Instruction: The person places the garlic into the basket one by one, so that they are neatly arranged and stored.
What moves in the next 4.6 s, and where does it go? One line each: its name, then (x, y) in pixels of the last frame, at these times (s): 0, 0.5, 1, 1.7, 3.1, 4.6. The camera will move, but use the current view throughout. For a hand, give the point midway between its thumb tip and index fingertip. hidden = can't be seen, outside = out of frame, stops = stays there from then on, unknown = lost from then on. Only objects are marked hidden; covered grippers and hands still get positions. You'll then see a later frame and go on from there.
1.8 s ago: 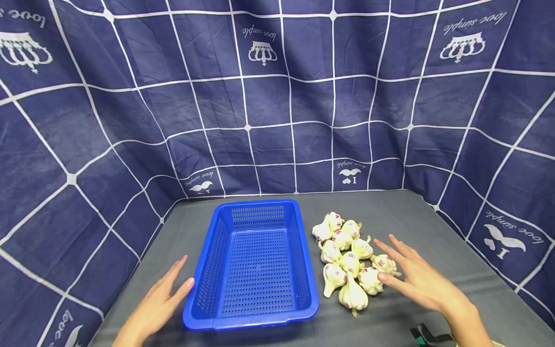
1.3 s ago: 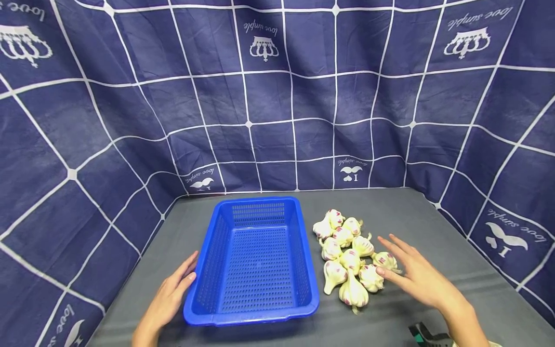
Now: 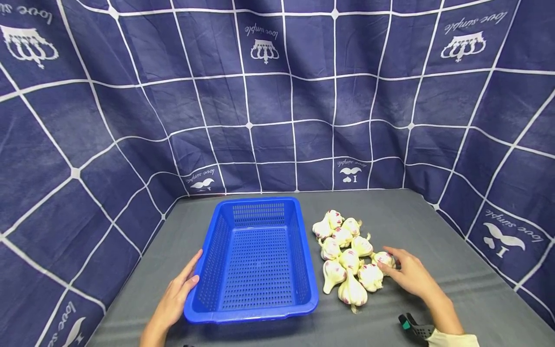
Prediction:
white garlic bulb: (383, 261) (384, 261) (391, 255) (383, 242) (321, 230) (297, 224)
right hand: (381, 259) (381, 261) (387, 257) (388, 246) (321, 236) (297, 230)

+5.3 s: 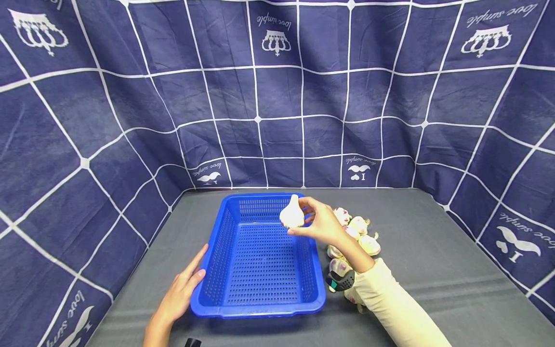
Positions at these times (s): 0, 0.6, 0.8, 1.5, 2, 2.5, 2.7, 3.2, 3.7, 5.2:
white garlic bulb: (292, 215) (282, 211) (280, 209) (267, 211) (256, 213) (250, 214) (250, 215) (251, 221) (250, 222) (242, 226)
right hand: (289, 221) (278, 218) (275, 216) (262, 217) (252, 221) (245, 222) (245, 222) (246, 225) (245, 226) (239, 226)

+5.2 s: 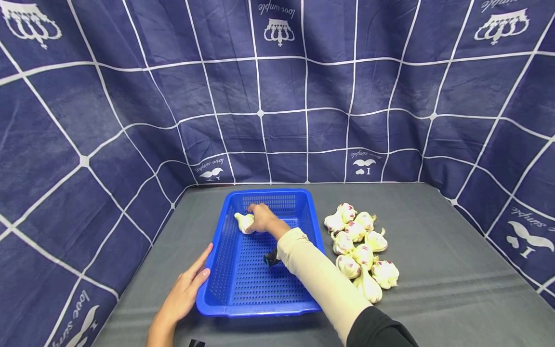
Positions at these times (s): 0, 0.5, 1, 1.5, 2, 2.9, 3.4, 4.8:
right hand: (243, 223) (246, 220) (247, 210) (254, 198) (266, 194) (289, 190) (306, 188) (337, 208)

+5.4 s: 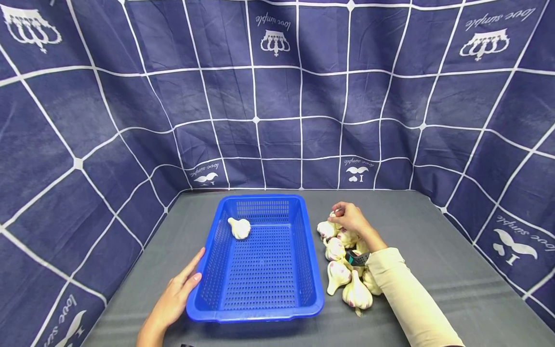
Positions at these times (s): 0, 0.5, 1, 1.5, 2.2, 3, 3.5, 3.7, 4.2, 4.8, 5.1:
white garlic bulb: (326, 228) (326, 229) (325, 229) (326, 229) (323, 230) (325, 220) (324, 214) (322, 212) (320, 207) (310, 205) (306, 205)
right hand: (330, 216) (329, 218) (328, 219) (328, 222) (325, 223) (324, 214) (323, 207) (321, 205) (319, 198) (309, 195) (302, 196)

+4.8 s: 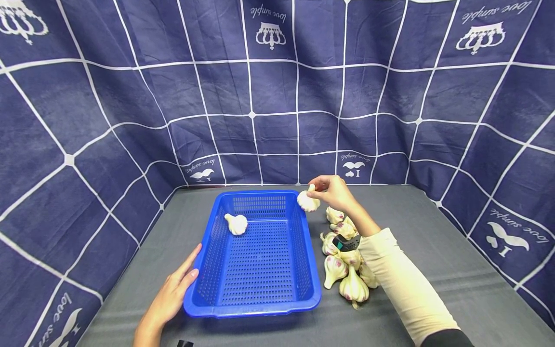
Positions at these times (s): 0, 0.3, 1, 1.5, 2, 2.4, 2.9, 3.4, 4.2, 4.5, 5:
white garlic bulb: (308, 200) (303, 201) (284, 206) (273, 209) (262, 211) (256, 214) (256, 220) stops
right hand: (306, 191) (299, 192) (279, 195) (267, 199) (255, 202) (248, 205) (248, 212) (252, 217) (248, 215) (249, 213) (249, 209)

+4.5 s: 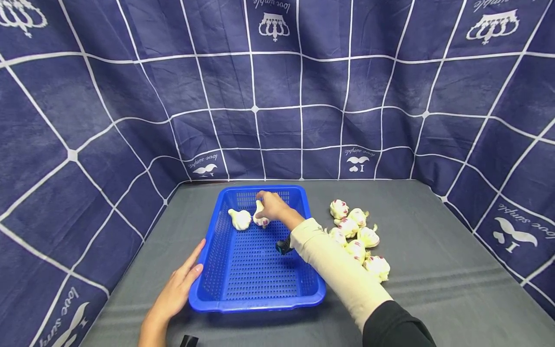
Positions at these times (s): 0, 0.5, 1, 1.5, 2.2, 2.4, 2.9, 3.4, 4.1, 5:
right hand: (252, 209) (252, 205) (252, 202) (254, 199) (261, 193) (267, 191) (281, 192) (297, 200) (323, 217) (338, 251)

